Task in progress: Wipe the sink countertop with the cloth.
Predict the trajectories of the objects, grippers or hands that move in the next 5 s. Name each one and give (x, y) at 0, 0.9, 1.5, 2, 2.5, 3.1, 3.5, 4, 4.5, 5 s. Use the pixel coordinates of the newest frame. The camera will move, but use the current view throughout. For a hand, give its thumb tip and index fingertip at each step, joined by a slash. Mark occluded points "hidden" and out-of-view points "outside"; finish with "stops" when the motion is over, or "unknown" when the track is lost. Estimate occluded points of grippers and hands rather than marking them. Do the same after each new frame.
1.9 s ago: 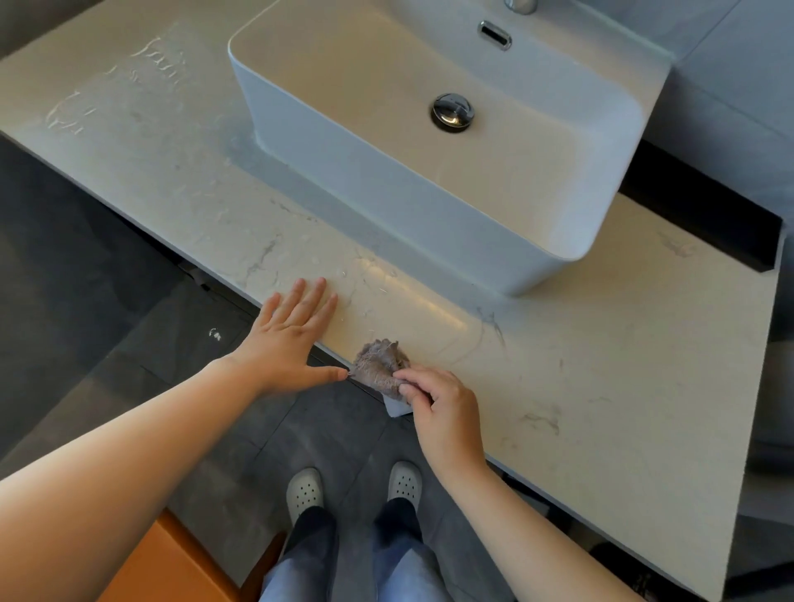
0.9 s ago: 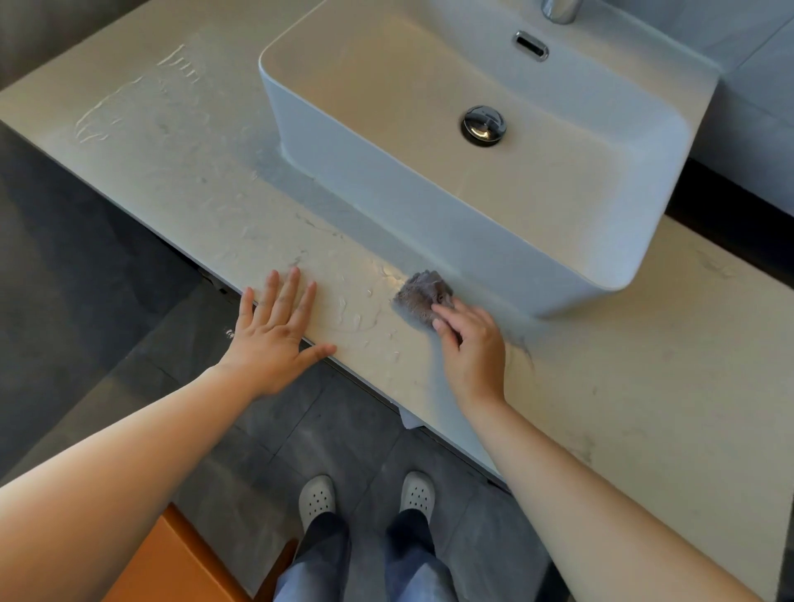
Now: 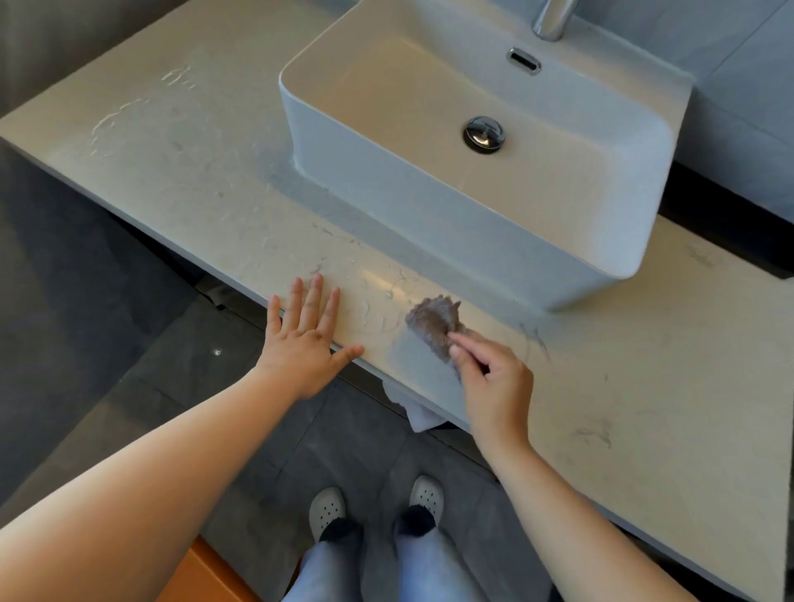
gray cleaning cloth: (437, 325) (419, 255) (391, 294) (348, 346) (395, 240) (343, 278) (329, 298) (367, 220) (332, 237) (276, 302)
left hand: (361, 342)/(334, 284) (364, 341)/(334, 283) (315, 316)/(296, 268) (295, 301)/(264, 244) (291, 302)/(266, 246) (289, 301)/(266, 247) (264, 279)/(248, 236) (250, 268)/(217, 217) (251, 268)/(218, 218) (227, 263)/(220, 216)
right hand: (454, 349)/(450, 330) (435, 275)/(430, 263) (407, 319)/(402, 303) (372, 362)/(360, 346) (411, 257)/(407, 246) (359, 302)/(353, 287) (354, 314)/(344, 300) (381, 238)/(378, 226) (347, 258)/(343, 247) (301, 318)/(287, 302)

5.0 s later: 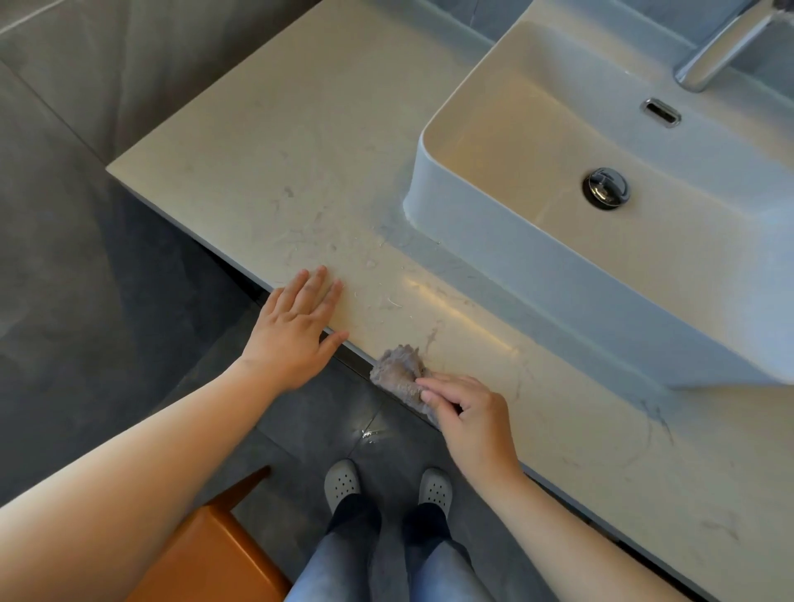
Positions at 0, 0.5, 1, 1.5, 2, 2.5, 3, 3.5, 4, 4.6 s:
gray cleaning cloth: (402, 376) (434, 251) (403, 285) (368, 332) (403, 228) (359, 254) (313, 330) (390, 215) (315, 298) (357, 304)
left hand: (347, 327)/(337, 275) (347, 327)/(336, 276) (348, 324)/(339, 275) (302, 300)/(280, 248) (302, 301)/(279, 249) (295, 293)/(273, 244) (265, 291)/(241, 248) (269, 290)/(242, 248) (259, 288)/(244, 250) (298, 309)/(295, 265)
right hand: (427, 395)/(415, 378) (453, 271)/(446, 259) (420, 311)/(414, 294) (391, 349)/(380, 334) (420, 248)/(415, 238) (374, 275)/(370, 264) (341, 338)/(328, 329) (399, 234)/(397, 223) (332, 317)/(324, 305) (383, 307)/(365, 300)

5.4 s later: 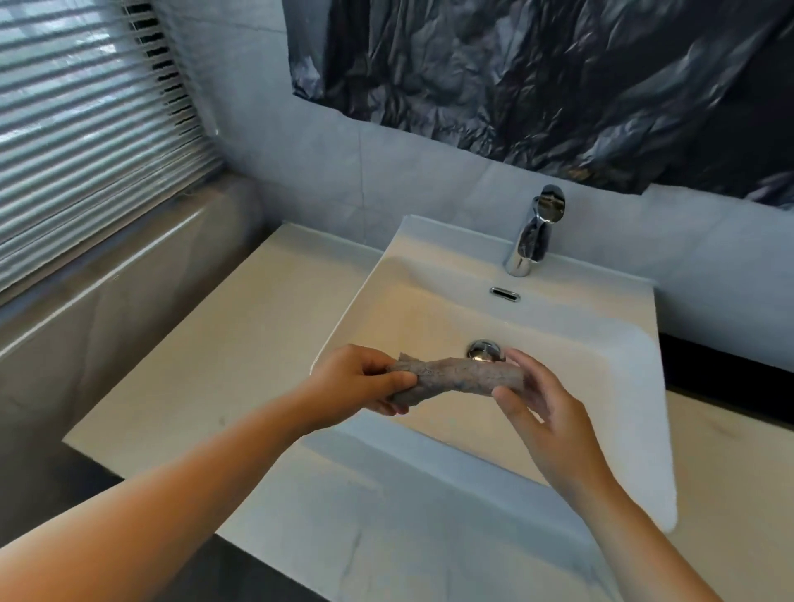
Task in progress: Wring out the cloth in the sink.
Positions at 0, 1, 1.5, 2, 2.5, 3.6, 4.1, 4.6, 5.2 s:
gray cleaning cloth: (454, 377) (478, 337) (482, 323) (478, 344) (487, 338) (491, 357) (495, 345) (480, 363) (493, 353)
left hand: (414, 377)/(411, 389) (474, 353)/(462, 332) (479, 334)/(468, 335) (473, 355)/(461, 338) (483, 342)/(466, 342) (489, 366)/(483, 352) (501, 357)/(481, 360) (480, 375)/(458, 362) (497, 365)/(473, 352)
right hand: (496, 387)/(501, 348) (497, 312)/(501, 339) (511, 310)/(500, 295) (493, 325)/(486, 355) (499, 308)/(488, 333) (500, 348)/(494, 369) (526, 324)/(516, 311) (493, 349)/(501, 367) (508, 336)/(506, 356)

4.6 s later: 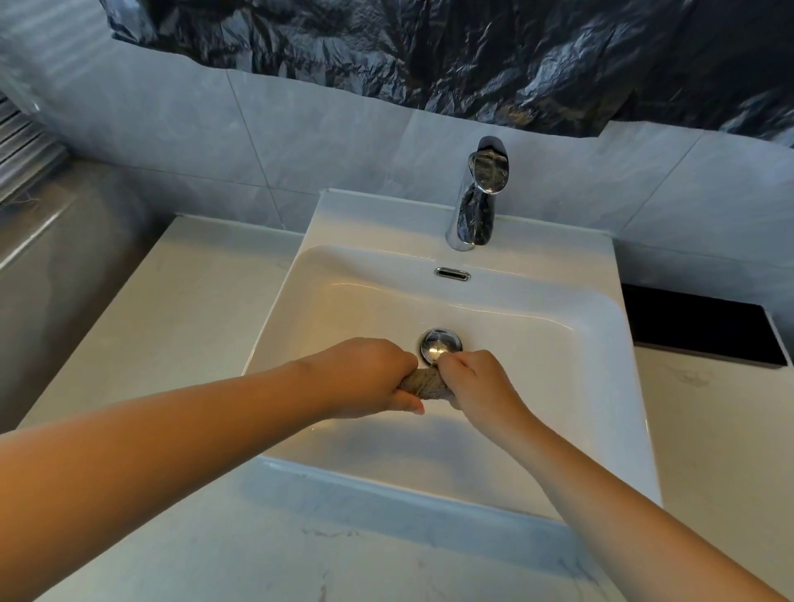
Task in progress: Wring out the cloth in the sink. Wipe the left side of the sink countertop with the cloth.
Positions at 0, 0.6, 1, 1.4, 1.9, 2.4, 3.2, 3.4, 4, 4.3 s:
gray cleaning cloth: (428, 384) (443, 367) (426, 362) (298, 396) (36, 433) (104, 355) (171, 219) (175, 213) (160, 233) (149, 254)
left hand: (430, 402)/(402, 387) (448, 384)/(419, 371) (414, 380)/(402, 376) (292, 425)/(280, 392) outside (12, 388)/(14, 394) (124, 308)/(121, 324) stops
right hand: (443, 359)/(453, 386) (458, 341)/(458, 368) (459, 356)/(450, 353) (323, 356)/(337, 356) (40, 392)/(72, 392) (95, 305)/(109, 326) (172, 217)/(177, 227) (172, 209)/(180, 215) (157, 229)/(166, 236) (148, 247)/(150, 249)

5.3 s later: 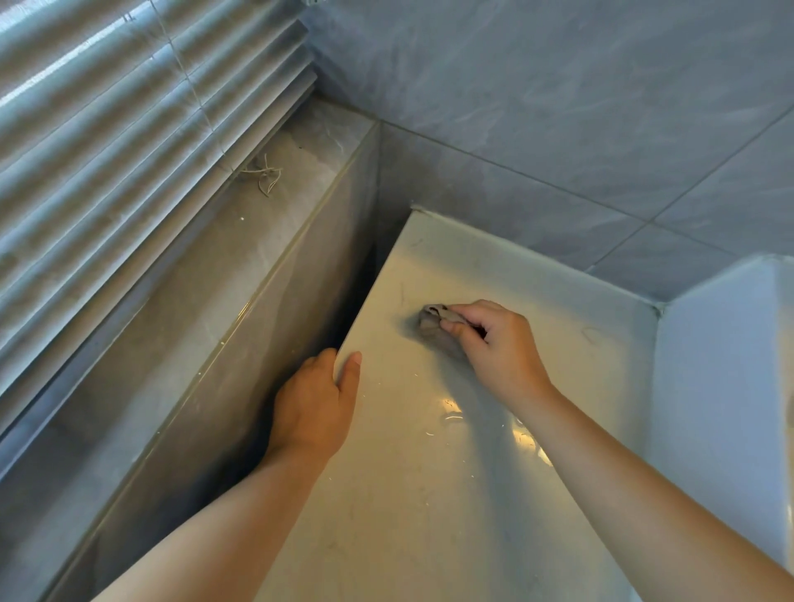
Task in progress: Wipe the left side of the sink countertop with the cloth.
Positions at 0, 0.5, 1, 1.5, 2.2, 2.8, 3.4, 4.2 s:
gray cleaning cloth: (440, 324) (511, 258) (478, 325) (542, 269) (508, 346) (587, 286) (553, 369) (585, 380)
right hand: (449, 320)/(436, 310) (525, 260)/(519, 247) (487, 325)/(476, 314) (556, 276)/(553, 261) (523, 349)/(509, 335) (596, 301)/(601, 287) (562, 379)/(560, 369) (592, 401)/(594, 378)

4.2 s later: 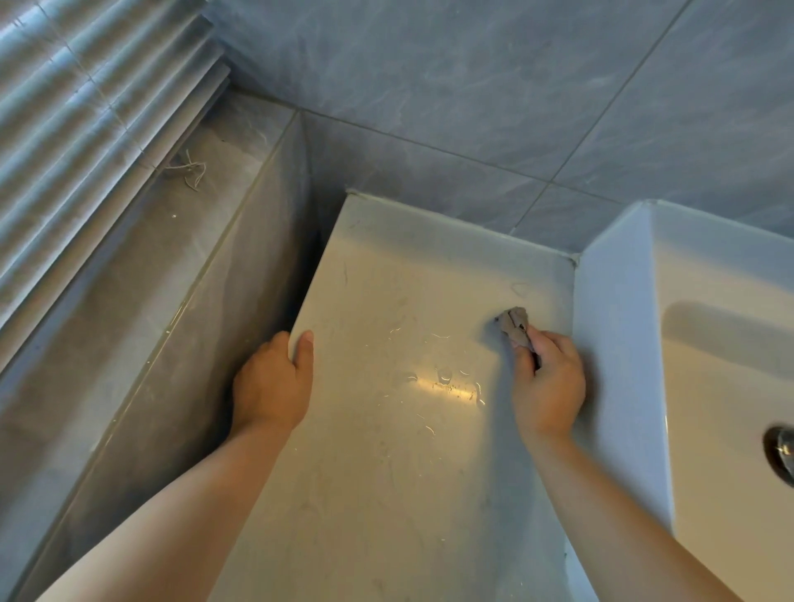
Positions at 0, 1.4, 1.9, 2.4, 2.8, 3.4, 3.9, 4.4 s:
gray cleaning cloth: (516, 329) (414, 376) (443, 263) (390, 322) (395, 322) (352, 305) (345, 307) (295, 300)
left hand: (303, 332)/(294, 359) (302, 332)/(294, 360) (303, 332)/(294, 355) (302, 332)/(294, 355) (299, 406)/(268, 371) (271, 469)/(245, 424) stops
right hand: (523, 346)/(524, 326) (427, 384)/(409, 370) (451, 266)/(444, 256) (403, 330)/(395, 314) (405, 319)/(391, 317) (365, 308)/(350, 295) (351, 300)/(338, 298) (300, 301)/(298, 289)

